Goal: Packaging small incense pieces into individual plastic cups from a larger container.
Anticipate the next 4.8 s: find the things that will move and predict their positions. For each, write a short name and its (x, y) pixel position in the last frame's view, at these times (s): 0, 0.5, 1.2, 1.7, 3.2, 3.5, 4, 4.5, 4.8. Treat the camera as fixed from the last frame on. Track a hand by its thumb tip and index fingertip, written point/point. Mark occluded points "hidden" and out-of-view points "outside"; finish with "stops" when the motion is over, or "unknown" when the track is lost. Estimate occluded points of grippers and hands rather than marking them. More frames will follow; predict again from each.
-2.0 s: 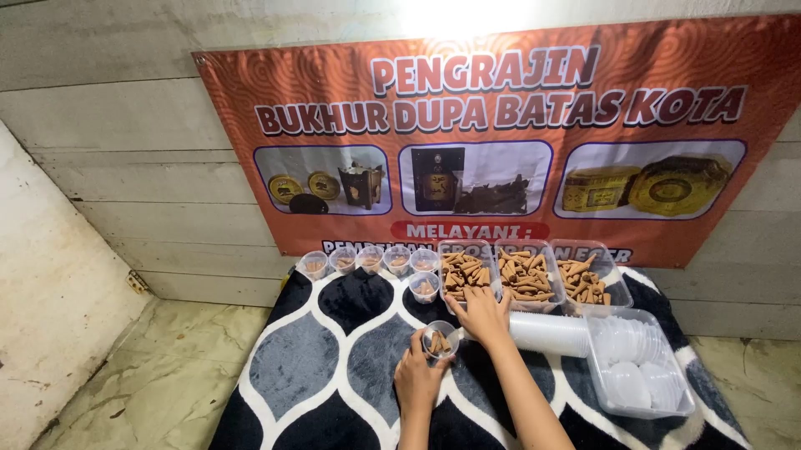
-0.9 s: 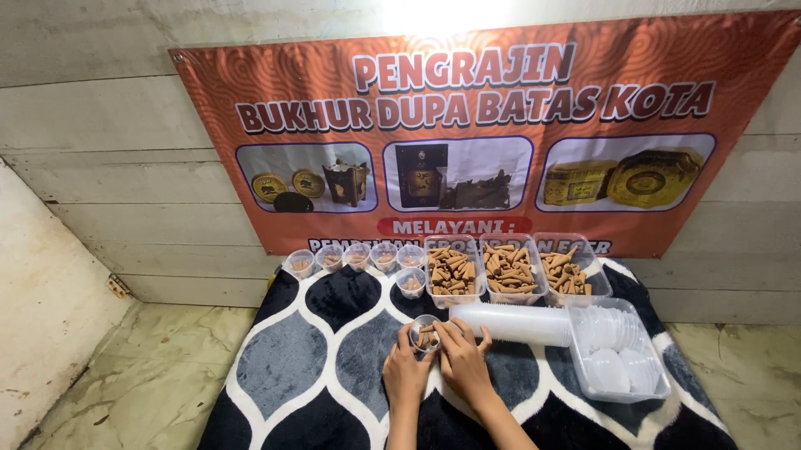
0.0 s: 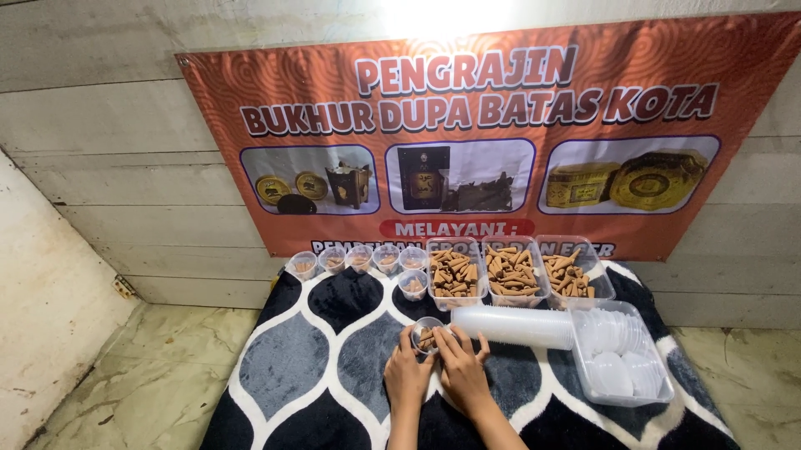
round clear plastic lid: hidden hidden hidden hidden hidden hidden hidden (627, 381) (650, 380)
brown incense cone: hidden hidden hidden (448, 288) (434, 333) (437, 335) hidden hidden hidden
right hand: (444, 358)/(434, 328) (438, 361)/(434, 329) (449, 286)/(451, 294) (448, 287)/(457, 302) (438, 343)/(437, 339) (440, 349)/(439, 344) (566, 355)/(573, 345) (601, 376)/(608, 383) (658, 368)/(653, 373)

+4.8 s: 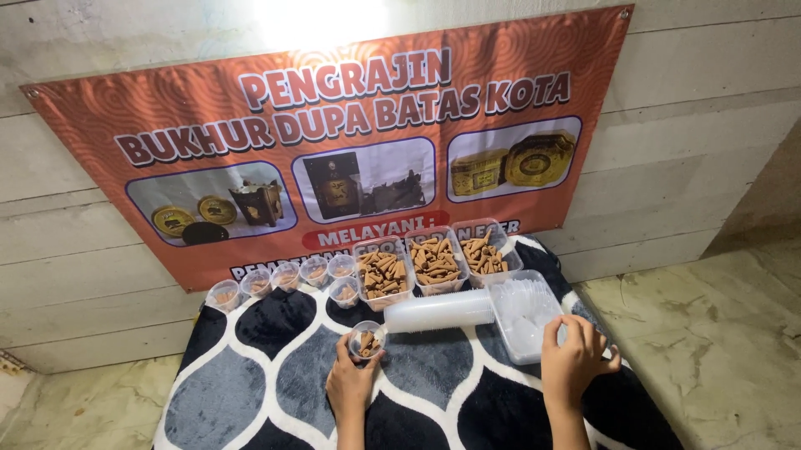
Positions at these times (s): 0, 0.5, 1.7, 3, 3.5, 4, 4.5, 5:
small clear plastic cup of incense cones: (367, 342) (377, 347) (385, 355) (382, 360) (387, 360) (387, 363) (389, 353) (383, 361)
round clear plastic lid: (558, 334) (388, 348) (384, 349) (381, 354) (386, 355) (386, 358) (388, 348) (382, 356)
left hand: (383, 352)/(348, 336) (388, 363)/(363, 337) (375, 355)/(367, 333) (375, 350)/(374, 340) (373, 351)/(378, 341) (376, 353)/(381, 346) (380, 352)/(375, 338) (373, 352)/(373, 343)
right hand: (562, 322)/(559, 327) (404, 340)/(404, 345) (392, 344)/(392, 335) (387, 348)/(383, 336) (385, 350)/(394, 332) (382, 352)/(381, 342) (398, 339)/(399, 331) (381, 353)/(380, 338)

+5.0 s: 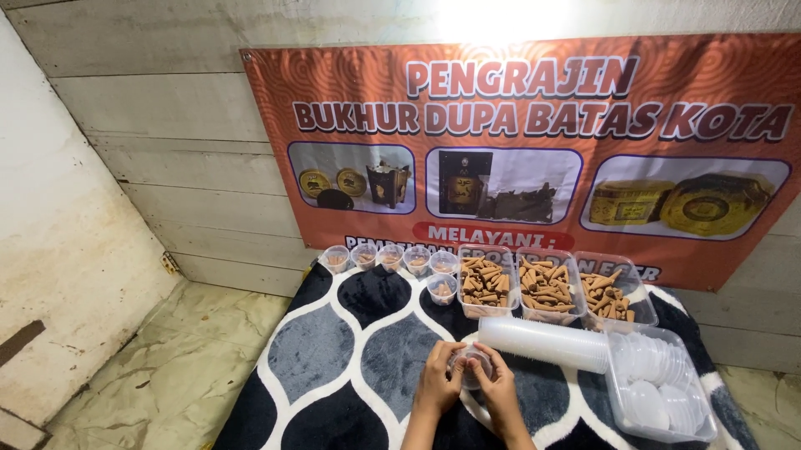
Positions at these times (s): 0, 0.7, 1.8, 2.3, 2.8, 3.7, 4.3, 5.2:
small clear plastic cup of incense cones: (471, 369) (480, 363) (469, 369) (464, 364) (466, 367) (469, 363) (458, 369) (454, 363)
round clear plastic lid: (471, 364) (480, 358) (469, 364) (463, 358) (467, 362) (470, 357) (459, 364) (454, 360)
left hand: (465, 357)/(466, 347) (474, 363)/(464, 339) (462, 354)/(465, 346) (456, 351)/(453, 335) (459, 355)/(462, 346) (455, 353)/(458, 341) (457, 357)/(458, 347) (449, 346)/(448, 336)
right hand: (470, 360)/(471, 344) (486, 350)/(488, 343) (465, 362)/(471, 345) (476, 353)/(476, 354) (466, 357)/(469, 341) (483, 356)/(484, 352) (458, 359)/(459, 345) (463, 360)/(471, 355)

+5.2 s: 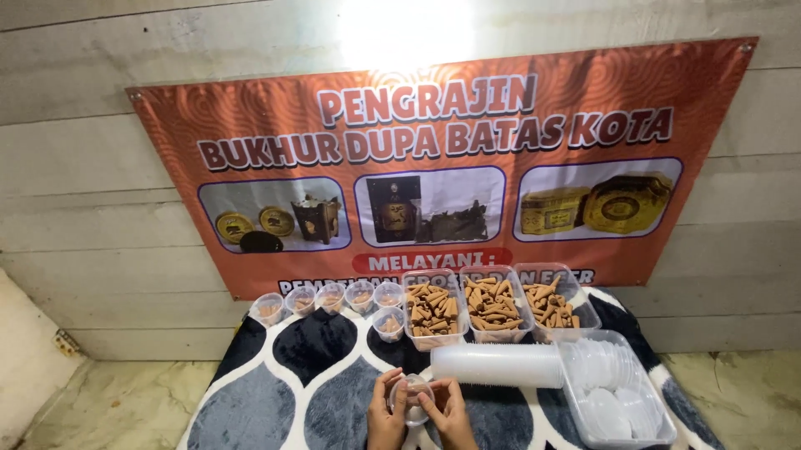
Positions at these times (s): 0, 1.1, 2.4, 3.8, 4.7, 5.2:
small clear plastic cup of incense cones: (412, 400) (430, 393) (425, 393) (414, 405) (428, 387) (418, 398)
round clear plastic lid: (412, 396) (431, 388) (425, 388) (414, 400) (429, 383) (418, 392)
left hand: (403, 383)/(401, 371) (423, 391)/(407, 373) (417, 386)/(402, 373) (405, 390)/(408, 377) (417, 391)/(407, 375) (407, 386)/(407, 373)
right hand: (421, 394)/(429, 387) (436, 387)/(441, 371) (435, 386)/(440, 377) (421, 400)/(431, 388) (434, 383)/(441, 370) (425, 391)/(434, 372)

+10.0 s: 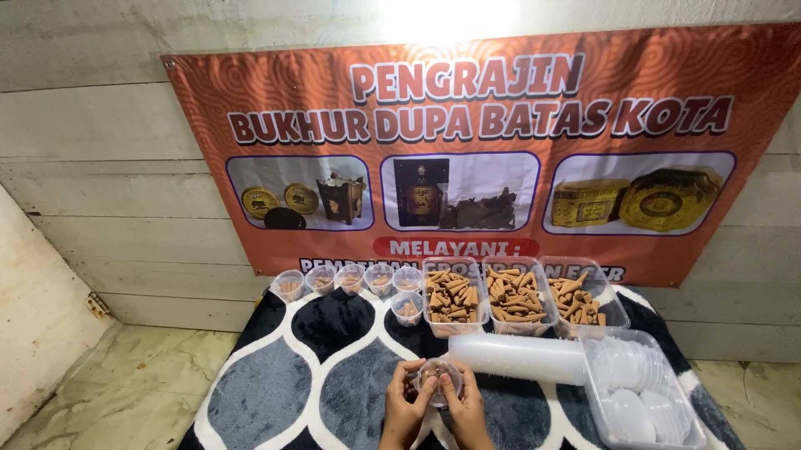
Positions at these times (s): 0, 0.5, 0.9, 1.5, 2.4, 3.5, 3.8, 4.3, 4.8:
small clear plastic cup of incense cones: (437, 382) (450, 378) (441, 383) (424, 373) (376, 330) (376, 303) stops
round clear plastic lid: (437, 379) (450, 374) (441, 378) (424, 368) (375, 325) (376, 298) stops
left hand: (434, 379)/(427, 365) (441, 379)/(426, 357) (432, 376)/(429, 361) (412, 366)/(412, 365) (360, 354)/(356, 346) (367, 314)/(364, 312) (365, 316)/(362, 314) (366, 317)/(362, 315) (361, 320)/(350, 313)
right hand: (443, 375)/(442, 367) (457, 373)/(461, 365) (441, 376)/(454, 364) (431, 383)/(443, 372) (388, 376)/(380, 348) (374, 346)/(372, 316) (372, 347)/(371, 318) (376, 352)/(373, 326) (386, 368)/(384, 360)

